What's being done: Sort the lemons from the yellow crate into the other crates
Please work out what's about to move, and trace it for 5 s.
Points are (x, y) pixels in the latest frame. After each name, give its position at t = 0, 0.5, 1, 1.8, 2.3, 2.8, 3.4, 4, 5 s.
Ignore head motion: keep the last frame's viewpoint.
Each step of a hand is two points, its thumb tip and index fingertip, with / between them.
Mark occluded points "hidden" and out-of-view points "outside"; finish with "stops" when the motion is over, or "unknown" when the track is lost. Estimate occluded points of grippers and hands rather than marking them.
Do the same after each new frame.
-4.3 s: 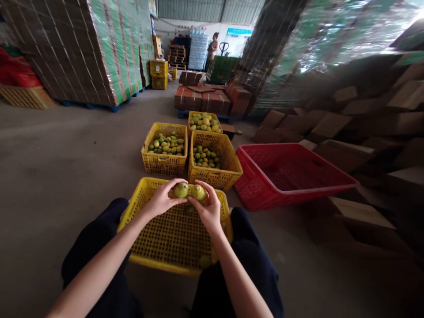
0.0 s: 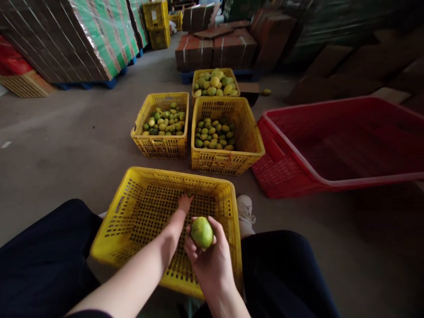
yellow-green lemon: (201, 232) (184, 228) (177, 217) (162, 229) (135, 245) (142, 224) (150, 202) (140, 183) (139, 185)
green lemon: (189, 193) hidden hidden (153, 182) (153, 180) (160, 178) (159, 165) (168, 154) (170, 158)
right hand: (207, 215)/(199, 220) (190, 211)/(184, 217) (186, 199)/(177, 204) (167, 209)/(163, 215) (147, 214)/(141, 224) unknown

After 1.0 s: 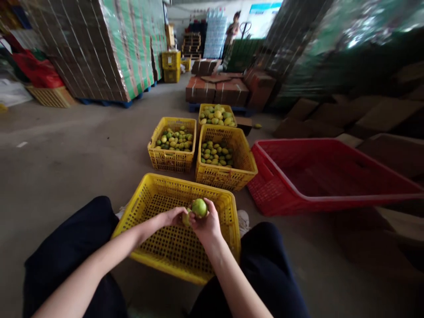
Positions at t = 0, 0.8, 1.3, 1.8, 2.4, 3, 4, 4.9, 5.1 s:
yellow-green lemon: (199, 208) (184, 219) (175, 220) (180, 206) (185, 191) (193, 172) (191, 174) (184, 171) (184, 171)
green lemon: hidden (164, 190) (164, 187) (170, 187) (175, 174) (183, 165) stops
right hand: (202, 199)/(197, 201) (186, 206)/(183, 211) (179, 202)/(175, 209) unknown

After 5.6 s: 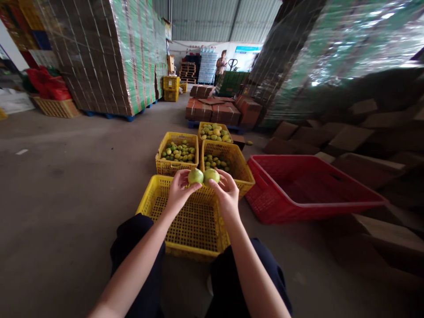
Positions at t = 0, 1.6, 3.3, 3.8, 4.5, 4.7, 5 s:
yellow-green lemon: (211, 177) hidden (206, 186) stops
green lemon: (195, 178) (180, 185) (187, 182) (189, 182) stops
left hand: (200, 183)/(191, 173) (178, 178)/(185, 179) (183, 172)/(190, 176) (186, 171)/(191, 172) (186, 177)/(192, 179) (184, 177)/(190, 177) (188, 177)/(195, 176)

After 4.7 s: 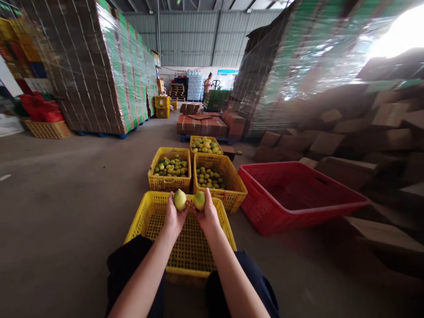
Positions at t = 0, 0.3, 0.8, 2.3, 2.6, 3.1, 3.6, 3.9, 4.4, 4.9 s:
right hand: (204, 186)/(201, 196) (195, 188)/(196, 195) (202, 188)/(200, 195) (202, 189)/(198, 197) (198, 190)/(198, 197) (200, 190)/(197, 196) (201, 195)/(194, 195) (205, 188)/(196, 193) (202, 197)/(195, 194) (202, 197)/(196, 195)

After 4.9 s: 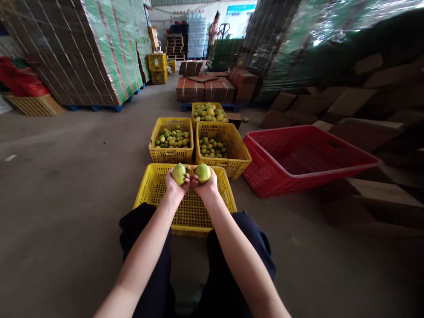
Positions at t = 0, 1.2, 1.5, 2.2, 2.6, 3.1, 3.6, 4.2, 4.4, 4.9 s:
yellow-green lemon: (203, 173) (200, 174) (202, 175) (200, 173) (198, 168) (201, 169) (199, 168) (203, 158) (202, 158) (197, 160)
green lemon: (179, 174) (179, 172) (182, 177) (178, 173) (177, 167) (177, 167) (177, 161) (184, 160) stops
left hand: (177, 168)/(183, 164) (177, 164)/(183, 161) (180, 164)/(184, 168) (173, 163)/(182, 161) (172, 164)/(183, 160) (173, 165)/(182, 165) (174, 155)/(177, 159) (191, 164)/(182, 152) (191, 165)/(183, 152) (186, 166)/(181, 152)
right hand: (205, 167)/(199, 164) (206, 162)/(195, 167) (210, 157)/(201, 167) (205, 160)/(197, 163) (203, 164)/(193, 160) (206, 161)/(196, 166) (200, 159)/(200, 165) (198, 161)/(205, 149) (197, 162)/(203, 148) (193, 165)/(197, 149)

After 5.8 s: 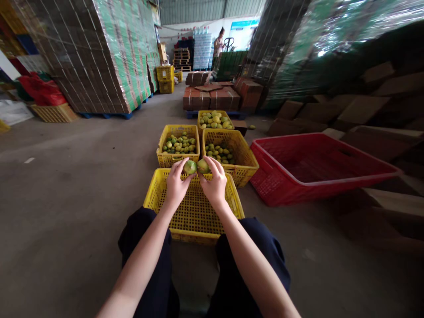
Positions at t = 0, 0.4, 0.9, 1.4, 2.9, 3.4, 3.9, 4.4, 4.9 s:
yellow-green lemon: (203, 166) (204, 168) (204, 168) (208, 167) (193, 170) (180, 174) (177, 176) stops
green lemon: (189, 167) (189, 167) (186, 165) (186, 164) (189, 178) stops
left hand: (194, 173)/(190, 160) (196, 175)/(188, 160) (193, 169)/(182, 161) (178, 157)/(189, 165) (186, 165)/(192, 164) (173, 164)/(180, 165) (167, 163)/(178, 171) (168, 166)/(180, 174) (167, 167)/(178, 173)
right hand: (202, 172)/(202, 157) (198, 174)/(210, 166) (197, 172)/(208, 168) (215, 158)/(208, 164) (181, 184)/(188, 163) (182, 184)/(186, 169) stops

